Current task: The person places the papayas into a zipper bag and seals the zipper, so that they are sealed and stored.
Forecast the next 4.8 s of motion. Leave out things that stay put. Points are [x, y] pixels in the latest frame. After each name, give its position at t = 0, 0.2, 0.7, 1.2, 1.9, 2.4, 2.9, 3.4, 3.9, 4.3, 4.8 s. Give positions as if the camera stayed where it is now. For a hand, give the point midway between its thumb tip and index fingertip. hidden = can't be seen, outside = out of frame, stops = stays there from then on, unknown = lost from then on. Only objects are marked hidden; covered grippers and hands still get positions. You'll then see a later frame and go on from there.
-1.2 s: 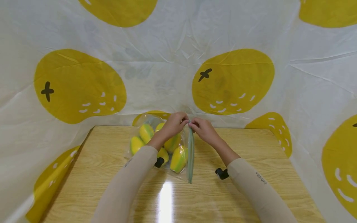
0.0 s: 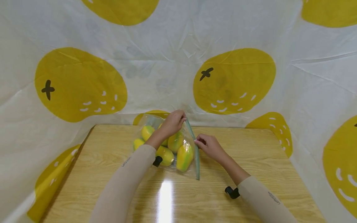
clear zipper bag of papayas: [168, 146] [169, 145] [169, 146] [169, 147] [170, 148] [170, 148] [170, 149] [170, 149] [169, 149] [171, 148] [183, 146]
left hand: [189, 120] [188, 119] [188, 120] [188, 119] [187, 118] [189, 119] [179, 121] [161, 126] [146, 142] [152, 145] [166, 143]
right hand: [199, 144] [200, 148] [202, 153] [205, 161] [211, 172] [211, 174] [213, 168] [204, 142] [193, 146] [194, 147] unknown

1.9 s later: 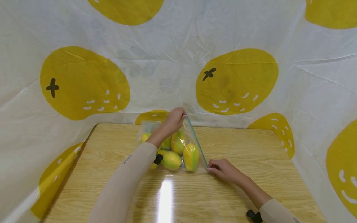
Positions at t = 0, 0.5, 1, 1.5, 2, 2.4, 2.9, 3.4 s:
clear zipper bag of papayas: [172, 147] [172, 147] [172, 148] [172, 148] [171, 148] [173, 147] [185, 145] [194, 141]
left hand: [190, 117] [191, 119] [181, 120] [163, 126] [148, 141] [154, 144] [168, 142] [177, 136]
right hand: [212, 171] [213, 174] [215, 167] [206, 142] [195, 146] [196, 147] unknown

